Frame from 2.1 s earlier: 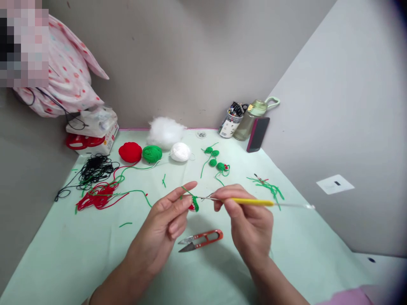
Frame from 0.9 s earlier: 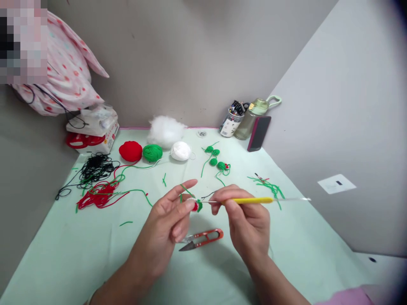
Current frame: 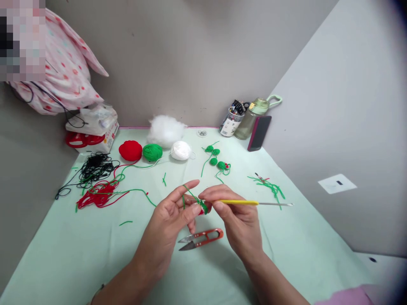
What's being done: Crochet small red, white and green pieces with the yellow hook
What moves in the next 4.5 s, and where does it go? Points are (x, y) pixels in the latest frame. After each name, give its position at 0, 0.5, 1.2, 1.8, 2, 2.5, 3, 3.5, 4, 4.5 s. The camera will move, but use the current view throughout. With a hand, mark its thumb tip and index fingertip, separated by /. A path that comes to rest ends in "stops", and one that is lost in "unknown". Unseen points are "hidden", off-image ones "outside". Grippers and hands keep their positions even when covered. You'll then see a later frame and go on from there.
yellow crochet hook: (240, 202) (236, 202) (249, 203) (239, 204) (221, 245) (238, 191) (233, 246) (243, 210) (239, 202) (240, 188)
left hand: (203, 199)/(200, 181) (205, 204)/(203, 190) (200, 200)/(198, 186) (202, 200)/(200, 187) (202, 200)/(200, 185) (202, 199)/(204, 189) (203, 201)/(198, 184) (204, 201)/(201, 185) stops
right hand: (214, 199)/(205, 200) (213, 197)/(206, 200) (223, 201)/(210, 202) (215, 200)/(204, 203) (210, 206)/(200, 204) (222, 191)/(212, 195) (212, 217)/(197, 211) (212, 205)/(201, 205) (215, 197)/(206, 200) (226, 190)/(216, 198)

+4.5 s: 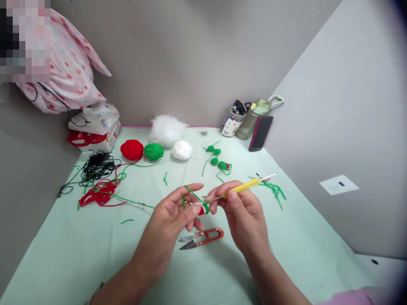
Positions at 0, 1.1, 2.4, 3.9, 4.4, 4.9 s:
yellow crochet hook: (242, 187) (245, 208) (232, 185) (218, 213) (226, 209) (222, 204)
small red, white and green crochet piece: (202, 209) (202, 206) (200, 214) (196, 204) (201, 214) (197, 209)
left hand: (204, 200)/(203, 187) (205, 200)/(201, 184) (205, 208)/(208, 188) (200, 196)/(196, 184) (202, 201)/(200, 189) (197, 197)/(196, 189)
right hand: (228, 189)/(218, 197) (217, 202)/(205, 202) (224, 185)/(218, 196) (210, 202)/(204, 186) unknown

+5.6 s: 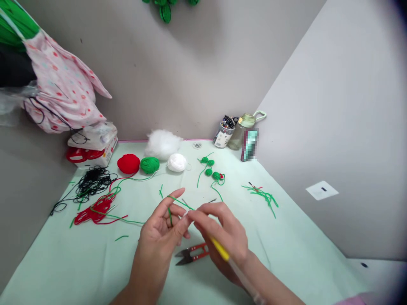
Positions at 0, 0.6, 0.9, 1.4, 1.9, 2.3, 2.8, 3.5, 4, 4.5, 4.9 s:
yellow crochet hook: (219, 247) (234, 212) (233, 221) (233, 233) (231, 242) (226, 264) (237, 208) (232, 209) (235, 204) (229, 247) (224, 248)
small red, white and green crochet piece: (188, 213) (190, 218) (191, 216) (194, 214) (193, 213) (194, 217) (191, 219) (196, 220) (198, 221) (195, 222) (194, 219)
left hand: (190, 208)/(182, 190) (190, 208)/(189, 193) (193, 210)/(190, 199) (194, 209)/(188, 200) (193, 208)/(187, 196) (197, 210)/(193, 195) (193, 212)/(192, 197) (197, 211)/(196, 198) (197, 211)/(197, 202) (196, 210)/(196, 197) (198, 213)/(195, 198)
right hand: (201, 223)/(187, 210) (216, 211)/(203, 212) (210, 219)/(202, 214) (208, 224)/(196, 218) (208, 226)/(195, 218) (203, 234)/(192, 224) (220, 210)/(211, 214) (215, 209)/(206, 212) (221, 206)/(212, 212) (208, 224)/(195, 221) (203, 222)/(193, 217)

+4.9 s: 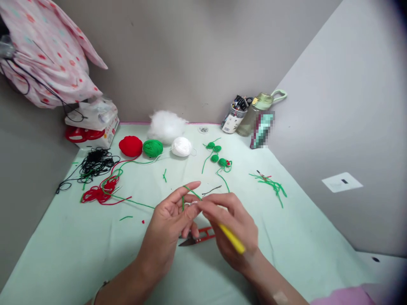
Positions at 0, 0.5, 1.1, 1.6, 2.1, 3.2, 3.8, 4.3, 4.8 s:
yellow crochet hook: (232, 239) (243, 196) (245, 197) (254, 196) (251, 197) (256, 207) (261, 196) (254, 199) (253, 201)
small red, white and green crochet piece: (198, 206) (202, 204) (203, 207) (200, 209) stops
left hand: (203, 200)/(200, 184) (205, 198)/(204, 187) (205, 202)/(204, 189) (201, 199)/(201, 199) (203, 200)/(200, 204) (205, 200)/(201, 208) (208, 203)/(206, 209) (202, 198)/(202, 205) (204, 199)/(202, 205)
right hand: (209, 210)/(198, 204) (220, 196)/(210, 198) (225, 196)/(212, 199) (233, 194)/(221, 196) (230, 197)/(219, 198) (229, 204)/(218, 207) (242, 191)/(230, 195) (234, 198)/(221, 200) (232, 199)/(219, 201)

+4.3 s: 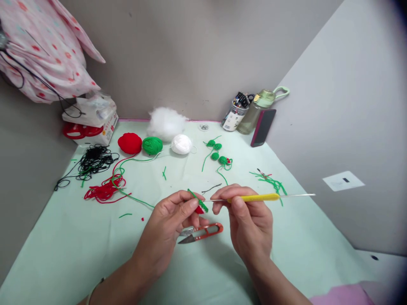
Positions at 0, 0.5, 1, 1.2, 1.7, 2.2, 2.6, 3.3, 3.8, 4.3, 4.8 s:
yellow crochet hook: (256, 197) (255, 199) (256, 201) (247, 201) (247, 196) (244, 203) (244, 204) (244, 190) (258, 228) (252, 198) (258, 205)
left hand: (202, 195)/(203, 203) (205, 197)/(203, 203) (204, 198)/(204, 203) (207, 202)/(208, 193) (210, 205)/(208, 186) (209, 206)/(199, 177) (203, 200)/(197, 178) (201, 195)/(197, 180) (203, 201)/(196, 183) (201, 196)/(199, 180) (200, 196)/(202, 184)
right hand: (235, 196)/(222, 198) (234, 197)/(220, 199) (230, 198)/(218, 201) (223, 198)/(213, 200) (223, 195)/(214, 197) (216, 202)/(207, 203) (213, 198)/(208, 198) (225, 192)/(216, 195) (223, 213)/(209, 212) (227, 199)/(216, 201) (221, 202)/(212, 199)

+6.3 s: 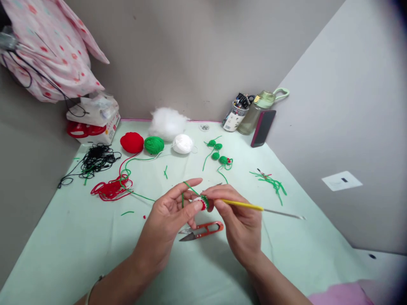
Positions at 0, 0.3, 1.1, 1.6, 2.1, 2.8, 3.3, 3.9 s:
yellow crochet hook: (244, 205) (256, 203) (249, 193) (252, 197) (258, 197) (254, 198) (246, 203) (254, 200)
small red, white and green crochet piece: (205, 203) (198, 200) (202, 203) (201, 205) (199, 206) (199, 207) (206, 208) (202, 204)
left hand: (206, 198)/(202, 180) (202, 194)/(203, 183) (201, 197)/(202, 186) (204, 197)/(204, 191) (201, 194)/(200, 198) (202, 195)/(201, 199) (208, 199)/(202, 180) (202, 197)/(200, 184)
right hand: (215, 200)/(205, 200) (222, 200)/(213, 197) (229, 192)/(218, 196) (226, 192)/(216, 193) (233, 194)/(223, 194) (228, 195)/(218, 196) (218, 200)/(208, 201) (227, 198)/(215, 201)

